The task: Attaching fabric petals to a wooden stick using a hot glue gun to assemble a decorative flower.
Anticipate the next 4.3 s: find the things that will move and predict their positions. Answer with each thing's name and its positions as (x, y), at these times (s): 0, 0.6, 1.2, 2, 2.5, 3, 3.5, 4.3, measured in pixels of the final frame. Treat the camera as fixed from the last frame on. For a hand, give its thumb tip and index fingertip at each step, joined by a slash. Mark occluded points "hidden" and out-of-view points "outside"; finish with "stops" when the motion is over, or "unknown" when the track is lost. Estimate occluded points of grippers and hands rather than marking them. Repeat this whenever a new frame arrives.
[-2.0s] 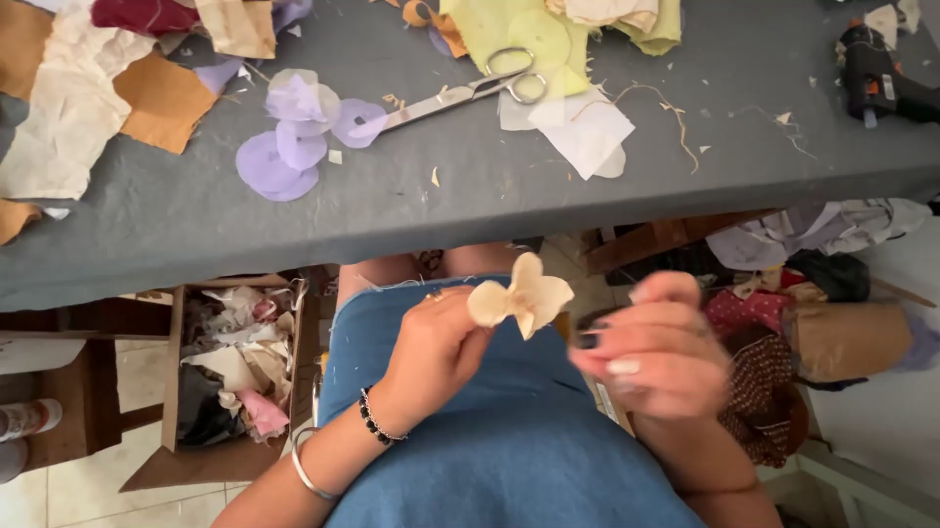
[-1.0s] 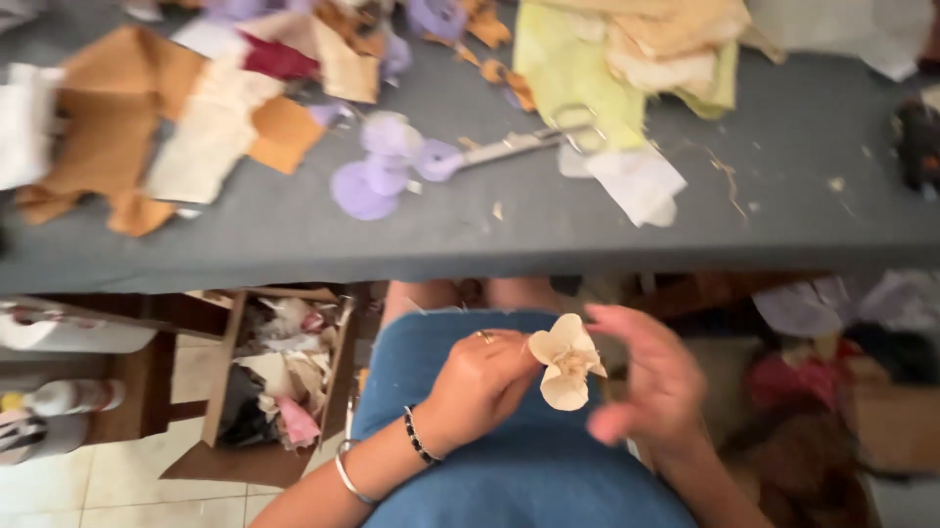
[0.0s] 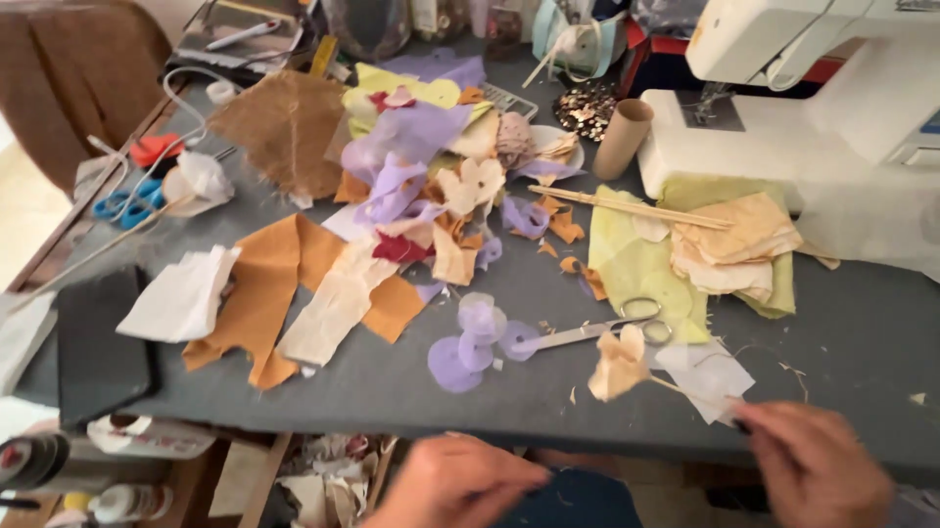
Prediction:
cream fabric flower on wooden stick: (623, 367) (743, 298) (827, 65) (688, 79) (763, 194) outside outside outside
white flower-shaped fabric petal cutout: (470, 185) (470, 185) (610, 166) (624, 229) (612, 336) (669, 405) (685, 434) (676, 468)
left hand: (530, 488)/(546, 477) (457, 160)/(455, 164) (603, 153)/(609, 142) (627, 263)/(629, 240) (640, 366)/(633, 331) (665, 430)/(626, 395) (681, 464)/(689, 435) (649, 499)/(663, 449)
right hand: (750, 428)/(739, 403) (811, 381)/(811, 368) (690, 292)/(725, 207) (625, 258)/(638, 273) (651, 352)/(658, 362) (697, 412)/(695, 418) (711, 430)/(701, 429) (826, 467)/(839, 447)

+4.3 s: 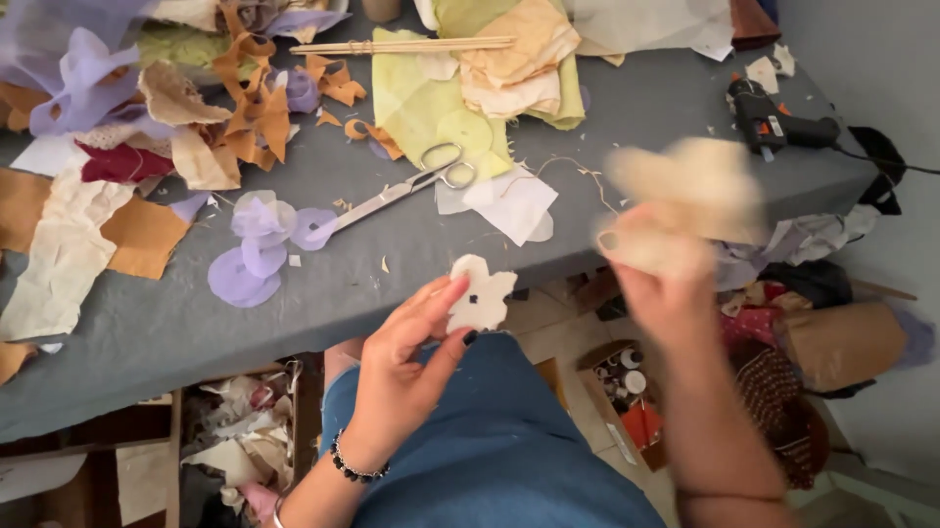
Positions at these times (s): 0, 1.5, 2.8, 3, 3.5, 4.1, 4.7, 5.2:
cream fabric flower on wooden stick: (684, 202) (560, 138) (764, 6) (871, 4) (822, 2) (692, 67) (815, 95) (817, 91)
white flower-shaped fabric petal cutout: (479, 296) (489, 208) (488, 217) stops
black hot glue gun: (770, 122) (927, 102) outside outside (927, 65) (863, 107) (834, 202) (836, 213)
left hand: (465, 333)/(461, 283) (468, 224)/(479, 207) (647, 49)/(665, 39) (751, 83)/(771, 72) (751, 90)/(772, 85) (626, 178)/(622, 189) (737, 227)/(743, 229) (746, 222)/(742, 227)
right hand: (609, 247)/(617, 226) (901, 130)/(911, 84) outside (893, 125)/outside (878, 68)/(920, 57) (808, 132)/(836, 103) (783, 224)/(838, 186) (779, 231)/(840, 192)

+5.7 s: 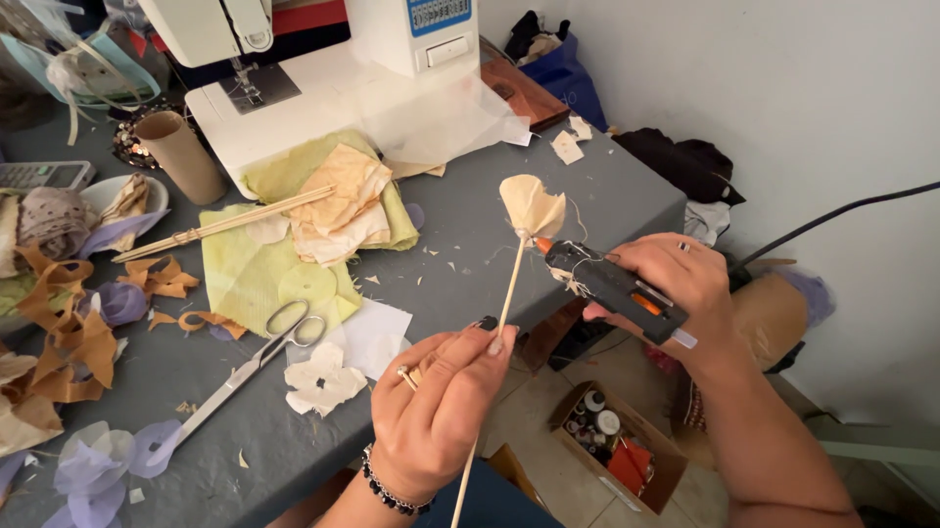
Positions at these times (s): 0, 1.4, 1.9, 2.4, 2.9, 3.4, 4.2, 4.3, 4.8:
cream fabric flower on wooden stick: (530, 213) (527, 219) (525, 222) (459, 223) (422, 262) (423, 280) (554, 315) (641, 274) (695, 346)
white flower-shaped fabric petal cutout: (323, 381) (323, 381) (323, 381) (323, 381) (323, 381) (323, 381) (323, 381) (323, 381) (290, 377)
black hot glue gun: (615, 289) (619, 287) (603, 299) (597, 229) (636, 193) (616, 224) stops
left hand: (514, 334)/(498, 351) (529, 349)/(506, 370) (524, 348)/(505, 369) (481, 408)/(454, 407) (442, 415)/(410, 444) (438, 408)/(415, 442) (463, 503)/(471, 476) (416, 450)/(413, 450) (279, 406)/(289, 402)
right hand: (580, 315)/(615, 268) (583, 312)/(621, 264) (562, 321)/(613, 277) (597, 242)/(597, 228) (641, 215)/(655, 184) (600, 230)/(606, 238) (510, 414)/(492, 413) (587, 386)/(574, 381) (668, 370)/(664, 360)

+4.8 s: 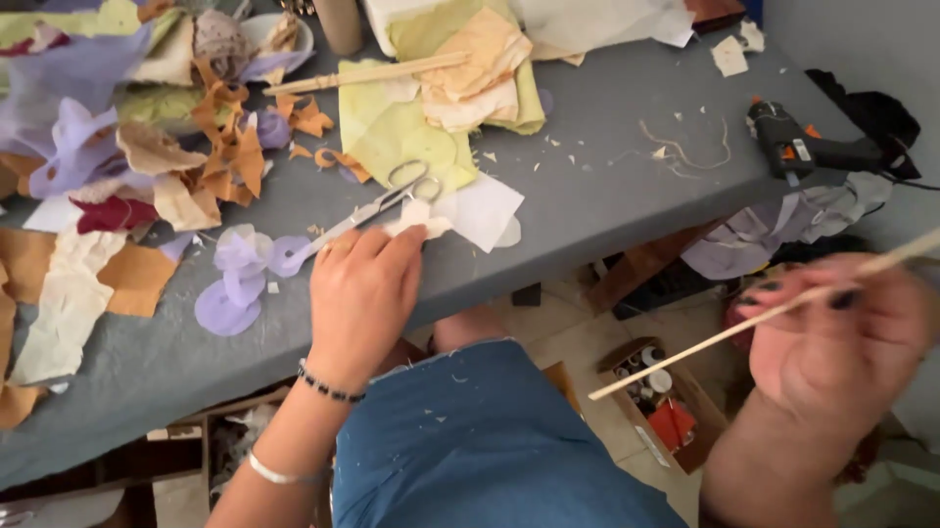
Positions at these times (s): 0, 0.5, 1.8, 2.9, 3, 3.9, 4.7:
cream fabric flower on wooden stick: (874, 265) (828, 279) (511, 284) (502, 321) (504, 327) (471, 349) (447, 369)
white flower-shaped fabric petal cutout: (419, 221) (489, 319) (522, 373) (541, 339) (542, 344) (511, 348) hidden
left hand: (411, 239)/(419, 239) (465, 340)/(466, 326) (514, 373)/(503, 363) (468, 361)/(473, 301) (467, 361)/(473, 304) (498, 389)/(479, 333) (452, 378)/(473, 350)
right hand: (829, 286)/(824, 277) (753, 278)/(766, 277) (545, 354)/(513, 332) (521, 375)/(507, 367) (522, 373)/(508, 368) (514, 383)/(507, 391) (480, 388)/(484, 370)

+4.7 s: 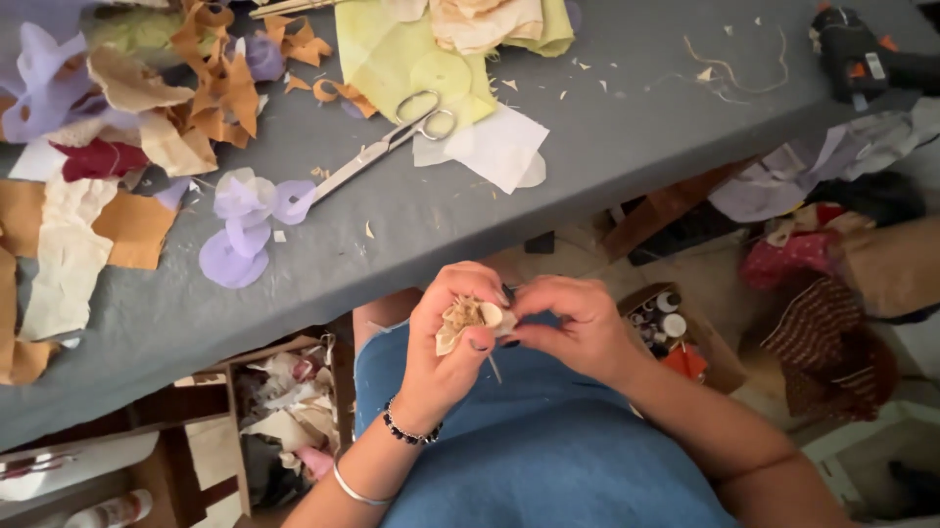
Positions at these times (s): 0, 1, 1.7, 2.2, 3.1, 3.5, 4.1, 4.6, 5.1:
cream fabric flower on wooden stick: (472, 321) (505, 340) (490, 360) (497, 372) (496, 379) (498, 370) (496, 356) (498, 373) (479, 361)
left hand: (481, 332)/(501, 300) (510, 440)/(435, 256) (479, 374)/(484, 349) (473, 378)/(476, 359) (504, 391)/(493, 364) (485, 380)/(495, 373) (472, 381)/(488, 373) (485, 385)/(498, 382) (469, 375)/(467, 363)
right hand: (505, 340)/(509, 321) (536, 328)/(530, 323) (515, 373)/(504, 319) (505, 378)/(508, 360) (511, 376)/(512, 370) (510, 367)/(518, 343) (505, 392)/(505, 352) (495, 363)/(496, 358) (582, 379)/(602, 360)

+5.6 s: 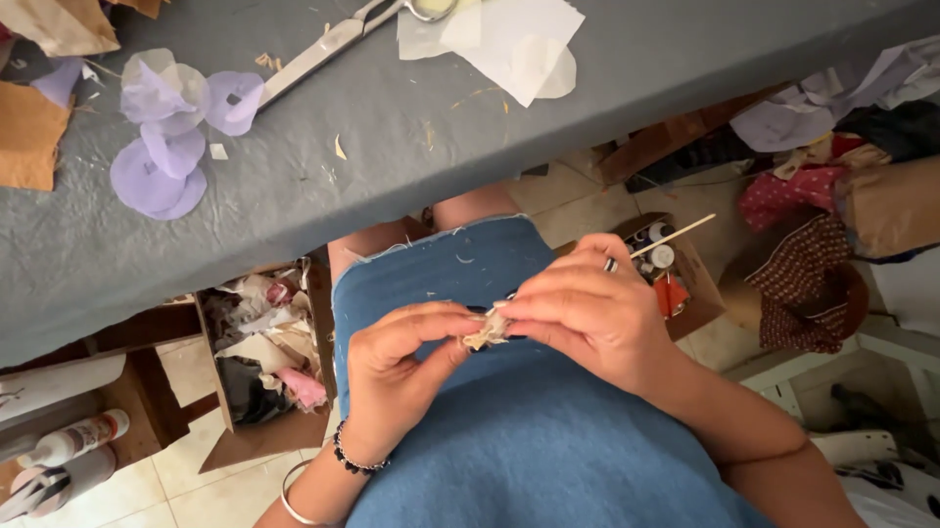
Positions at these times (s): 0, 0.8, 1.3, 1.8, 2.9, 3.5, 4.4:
cream fabric flower on wooden stick: (489, 327) (483, 311) (487, 272) (475, 243) (476, 236) (490, 241) (500, 250)
left hand: (479, 339)/(481, 325) (471, 328)/(462, 293) (429, 313)/(389, 276) (469, 288)/(471, 298) (504, 282)/(502, 282) (502, 281)/(507, 278) (512, 282)/(512, 278)
right hand: (507, 326)/(502, 306) (603, 276)/(608, 236) (528, 279)/(515, 267) (480, 286)/(488, 287) (506, 240)/(512, 245) (527, 247)/(540, 258) (508, 291)/(530, 283)

